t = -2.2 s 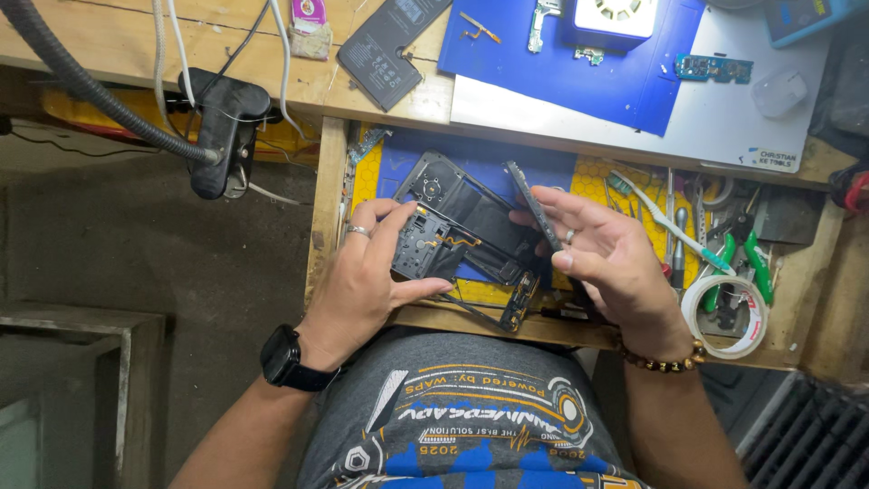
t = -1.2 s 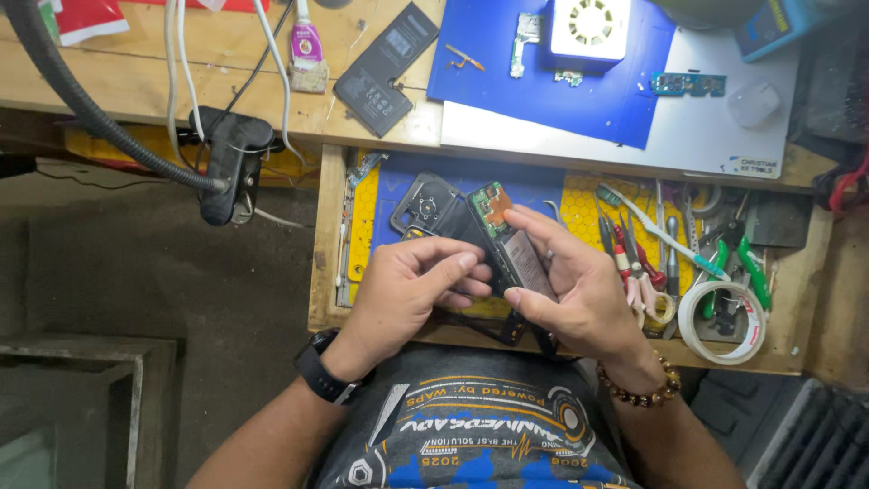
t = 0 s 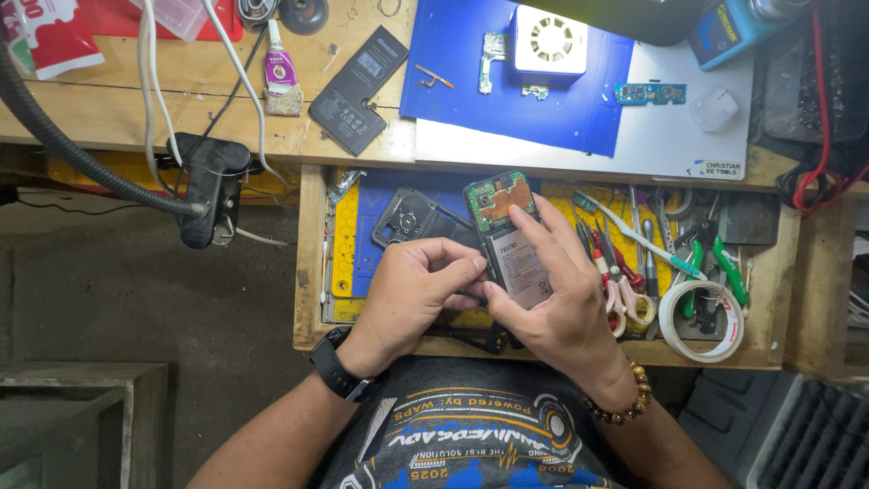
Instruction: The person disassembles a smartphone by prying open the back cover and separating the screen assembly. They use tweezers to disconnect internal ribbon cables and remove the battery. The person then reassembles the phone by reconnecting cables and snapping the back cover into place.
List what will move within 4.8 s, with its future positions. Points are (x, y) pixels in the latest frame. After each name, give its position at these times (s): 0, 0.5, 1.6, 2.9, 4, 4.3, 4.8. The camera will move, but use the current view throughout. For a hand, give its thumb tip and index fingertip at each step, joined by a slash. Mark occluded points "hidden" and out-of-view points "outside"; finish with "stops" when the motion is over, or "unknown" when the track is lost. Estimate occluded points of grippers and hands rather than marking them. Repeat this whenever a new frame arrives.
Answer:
opened smartphone with exposed battery and green circuit board: (517, 253) (520, 251) (516, 253) (520, 256) (517, 262) (542, 261) (538, 257)
left hand: (477, 261)/(483, 262) (478, 261)/(484, 264) (476, 260)/(483, 265) (481, 262)/(488, 261) (457, 254)/(470, 246) (384, 240)/(394, 229) (396, 247)/(403, 234)
right hand: (491, 289)/(517, 206) (489, 287)/(521, 207) (492, 290)/(518, 207) (493, 288)/(520, 210) (516, 288)/(512, 218) (551, 274)/(525, 219) (557, 261)/(508, 225)

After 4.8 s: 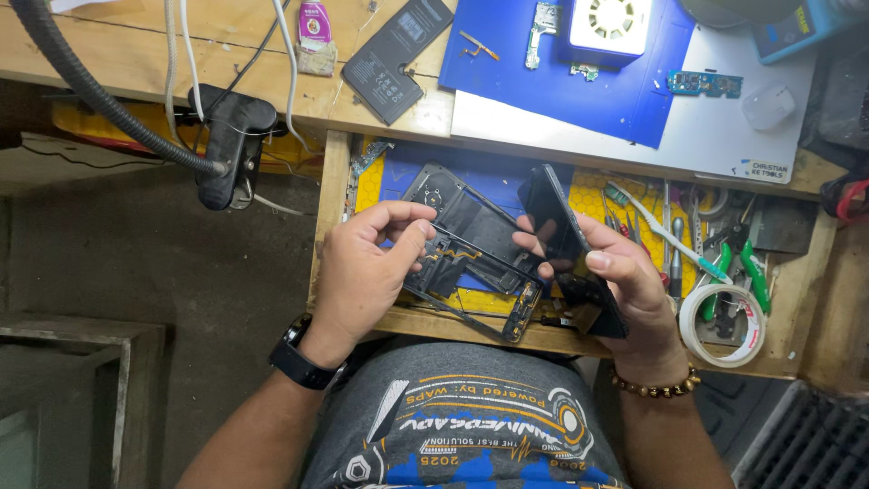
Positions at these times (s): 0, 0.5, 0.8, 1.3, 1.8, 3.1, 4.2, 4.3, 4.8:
opened smartphone with exposed battery and green circuit board: (572, 250) (548, 255) (536, 262) (541, 258) (548, 254) (545, 264) (561, 249) stops
left hand: (424, 227)/(432, 214) (439, 230)/(444, 221) (472, 234)/(483, 236) (491, 230)/(502, 233) (490, 233)/(499, 233) (507, 222)/(516, 225) stops
right hand: (594, 255)/(540, 214) (551, 278)/(541, 209) (531, 294)/(532, 218) (523, 293)/(537, 215) (518, 291)/(546, 211) (549, 285)/(530, 218) (530, 285)/(563, 206) (525, 283)/(565, 204) (525, 280)/(574, 210)

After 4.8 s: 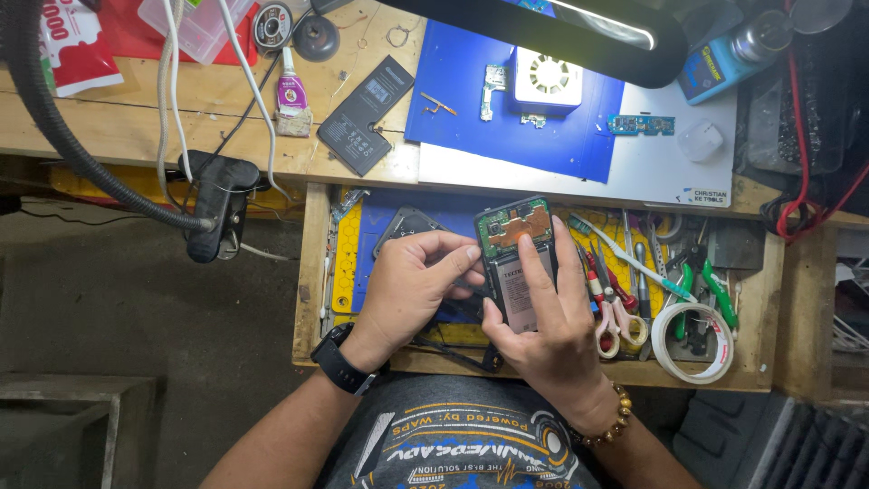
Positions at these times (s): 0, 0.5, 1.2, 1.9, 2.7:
right hand: (494, 305)/(527, 238) (492, 305)/(524, 236) (499, 304)/(510, 238) (512, 298)/(495, 244) (512, 300)/(499, 244)

